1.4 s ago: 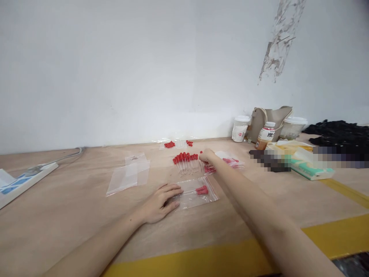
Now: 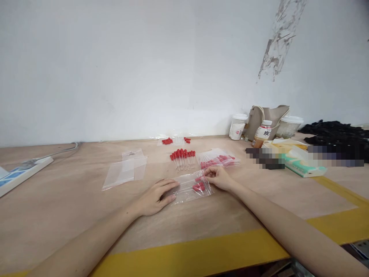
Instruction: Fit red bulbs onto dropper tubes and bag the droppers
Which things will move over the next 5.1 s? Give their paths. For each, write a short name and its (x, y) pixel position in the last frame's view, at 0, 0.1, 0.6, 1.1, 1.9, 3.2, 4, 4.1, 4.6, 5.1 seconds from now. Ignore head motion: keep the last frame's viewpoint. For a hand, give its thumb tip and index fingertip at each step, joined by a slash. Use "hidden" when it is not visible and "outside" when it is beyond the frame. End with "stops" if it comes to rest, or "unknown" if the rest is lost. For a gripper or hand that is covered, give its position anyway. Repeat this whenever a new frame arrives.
red-bulb dropper: hidden hidden hidden (195, 159) (209, 165) (186, 182) stops
red-bulb dropper: hidden hidden hidden hidden (196, 158) (196, 158) (202, 152) (209, 154) (210, 167) (202, 176)
right hand: (201, 178)/(203, 178) (199, 179)/(198, 180) (198, 159)/(198, 159) (195, 155)/(196, 149) (208, 164)/(216, 159) (204, 170)/(205, 167) (198, 151)/(203, 141) (206, 152)/(212, 142) (210, 164)/(213, 157) (208, 171)/(207, 168)

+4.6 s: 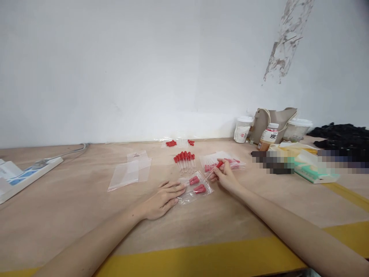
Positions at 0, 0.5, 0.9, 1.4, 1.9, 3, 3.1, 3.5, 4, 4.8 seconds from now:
clear zip bag: (193, 188) (193, 189) (192, 189) (193, 189) (199, 191) (223, 162) stops
clear zip bag: (124, 175) (124, 175) (124, 175) (124, 175) (124, 175) (123, 173) (135, 173) (180, 186) (180, 191) (186, 189)
red-bulb dropper: (214, 170) (206, 179) (196, 186) (193, 190) hidden hidden hidden hidden hidden hidden
red-bulb dropper: hidden hidden hidden hidden hidden hidden hidden (195, 161) (195, 160) (217, 174)
left hand: (179, 200)/(189, 190) (180, 201)/(190, 191) (180, 202)/(190, 191) (180, 203)/(190, 192) (178, 196)/(187, 184) (136, 178)/(136, 182) (140, 178)/(142, 181) (181, 205)/(185, 201) (183, 200)/(183, 190) (186, 197)/(184, 187)
right hand: (214, 167)/(218, 160) (212, 174)/(211, 171) (209, 183)/(203, 179) (207, 176)/(204, 175) (205, 178)/(209, 182) (215, 162)/(215, 160) (209, 163)/(207, 161) (194, 160)/(196, 157) (192, 161)/(192, 159) (216, 167)/(220, 163)

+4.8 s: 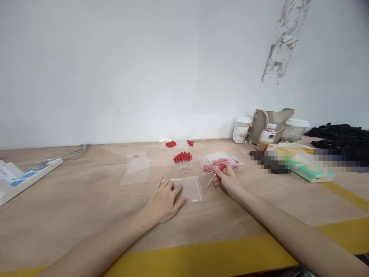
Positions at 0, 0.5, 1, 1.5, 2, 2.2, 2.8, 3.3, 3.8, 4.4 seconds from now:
clear zip bag: (186, 189) (187, 191) (188, 189) (188, 189) (192, 187) (192, 186) (195, 189) stops
red-bulb dropper: (216, 175) (214, 174) (199, 183) (194, 188) (193, 189) (194, 190) (193, 194) stops
red-bulb dropper: hidden hidden hidden hidden hidden hidden hidden (193, 161) (201, 159) (220, 170)
left hand: (186, 197)/(184, 187) (182, 199)/(186, 186) (183, 199)/(186, 185) (182, 197)/(187, 186) (179, 200)/(185, 187) stops
right hand: (215, 168)/(219, 164) (214, 168)/(220, 163) (207, 176)/(207, 176) (202, 189)/(200, 187) (204, 188)/(198, 188) (205, 188)/(199, 188) (205, 168)/(202, 168) (189, 164)/(191, 164) (198, 161)/(198, 156) (217, 169)/(225, 161)

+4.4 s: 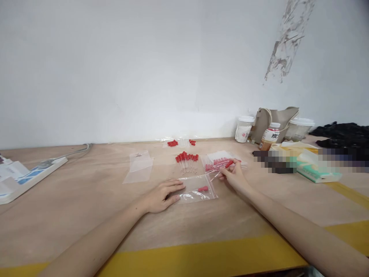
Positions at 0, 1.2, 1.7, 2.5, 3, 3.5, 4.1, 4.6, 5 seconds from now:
red-bulb dropper: (223, 169) (207, 185) (197, 192) (197, 192) (197, 192) (197, 192) hidden hidden hidden
red-bulb dropper: hidden hidden hidden hidden (218, 166) (214, 176) (197, 185) (195, 187) (195, 187)
right hand: (219, 168)/(228, 160) (213, 186)/(211, 183) (209, 189)/(208, 193) unknown

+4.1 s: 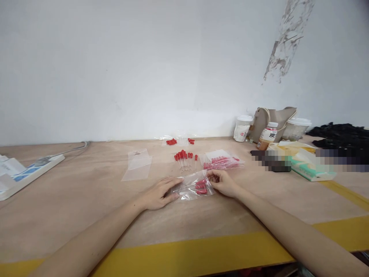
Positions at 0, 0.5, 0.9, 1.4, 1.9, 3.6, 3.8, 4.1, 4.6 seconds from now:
red-bulb dropper: (196, 162) (196, 162) (194, 161) (224, 167) (204, 176) (192, 183) stops
red-bulb dropper: hidden hidden hidden hidden hidden hidden hidden (217, 161) (210, 171)
left hand: (178, 195)/(185, 180) (178, 195)/(187, 189) (177, 196)/(185, 185) (178, 195)/(186, 187) (178, 196)/(185, 184) unknown
right hand: (207, 184)/(205, 181) (206, 166)/(205, 166) (189, 160)/(192, 154) (223, 161)/(230, 154) (211, 172)/(212, 171) unknown

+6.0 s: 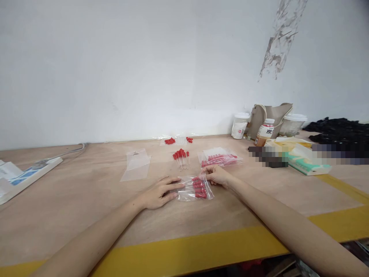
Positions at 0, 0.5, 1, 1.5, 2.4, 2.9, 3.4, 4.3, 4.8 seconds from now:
clear zip bag: (194, 189) (195, 187) (199, 162) (206, 158) (211, 157) stops
clear zip bag: (138, 160) (138, 160) (138, 160) (138, 160) (140, 161) (151, 166) (192, 187) stops
red-bulb dropper: (188, 158) (188, 158) (188, 158) (188, 158) (187, 159) (211, 157) (219, 168) (205, 177) (200, 184)
left hand: (177, 194)/(186, 185) (177, 194)/(184, 181) (163, 177)/(163, 165) (143, 169)/(139, 162) (144, 169)/(145, 171) (155, 170)/(161, 167) (178, 194)/(184, 184) (181, 200)/(186, 183) (182, 200)/(187, 182)
right hand: (199, 177)/(202, 176) (204, 171)/(205, 177) (213, 155)/(214, 161) (206, 159)/(211, 154) (188, 160)/(186, 159) (210, 158)/(214, 145) (216, 163)/(223, 157) (211, 171)/(214, 169) (207, 186)/(205, 183)

